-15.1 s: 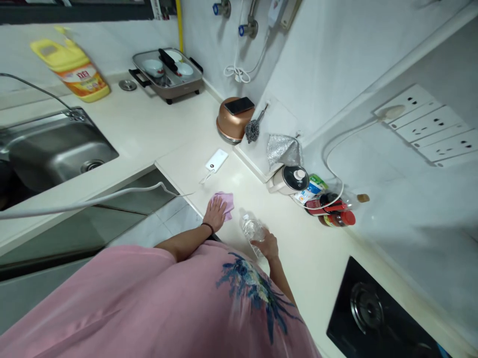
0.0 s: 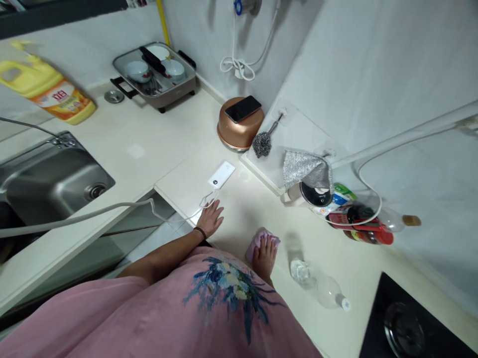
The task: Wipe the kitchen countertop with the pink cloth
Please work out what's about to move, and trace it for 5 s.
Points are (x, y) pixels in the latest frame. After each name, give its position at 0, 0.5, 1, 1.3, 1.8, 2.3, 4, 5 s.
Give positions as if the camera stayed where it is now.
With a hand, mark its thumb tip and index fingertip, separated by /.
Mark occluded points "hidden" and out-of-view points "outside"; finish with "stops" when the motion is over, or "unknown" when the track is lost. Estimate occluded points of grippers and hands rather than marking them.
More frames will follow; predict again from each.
pink cloth: (261, 244) (299, 224) (268, 257) (283, 235) (305, 307) (299, 284) (343, 271) (318, 297)
right hand: (259, 248)/(264, 234) (295, 223)/(302, 218) (262, 260)/(269, 248) (277, 237)/(284, 228) (296, 298)/(303, 289) (292, 275)/(294, 269) (339, 258)/(339, 250) (311, 295)/(320, 285)

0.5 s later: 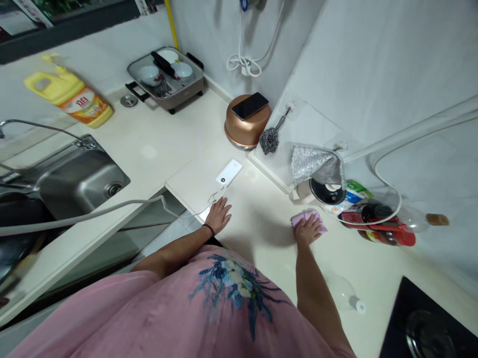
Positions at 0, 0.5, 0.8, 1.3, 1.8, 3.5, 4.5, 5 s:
pink cloth: (308, 222) (276, 255) (292, 233) (315, 308) (309, 284) (356, 272) (329, 298) (260, 243)
right hand: (304, 221)/(312, 216) (270, 258)/(277, 246) (285, 235)/(293, 227) (305, 297)/(313, 289) (302, 274)/(304, 269) (352, 258)/(352, 250) (321, 296)/(331, 286) (256, 254)/(254, 241)

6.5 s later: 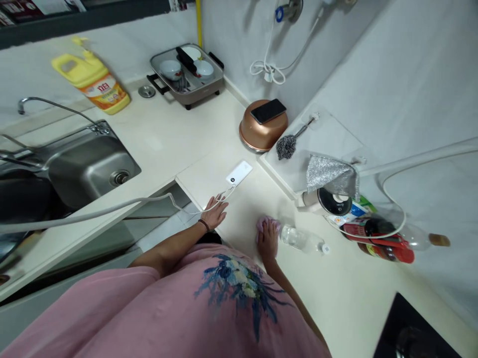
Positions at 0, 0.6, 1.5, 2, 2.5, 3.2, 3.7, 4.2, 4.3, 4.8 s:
pink cloth: (268, 229) (241, 218) (238, 203) (265, 204) (246, 225) (245, 219) (259, 235) (274, 251) (277, 254) (249, 226)
left hand: (224, 214)/(229, 205) (225, 214)/(229, 205) (226, 214)/(228, 201) (226, 215)/(232, 208) (228, 216)/(234, 205) (231, 223)/(239, 211) (230, 220)/(237, 208) (229, 220)/(237, 210) stops
right hand: (262, 234)/(263, 222) (237, 227)/(234, 215) (232, 212)/(229, 200) (259, 209)/(262, 198) (239, 233)/(237, 221) (238, 228)/(237, 215) unknown

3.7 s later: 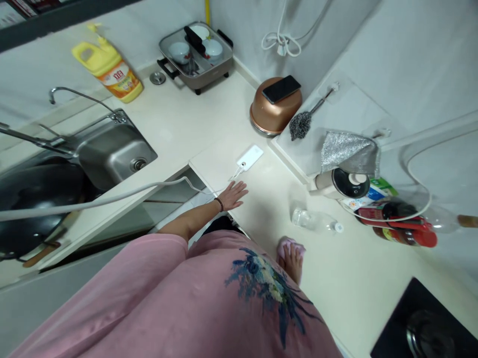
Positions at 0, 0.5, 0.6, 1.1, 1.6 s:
pink cloth: (270, 217) (285, 232) (288, 235) (261, 209) (280, 194)

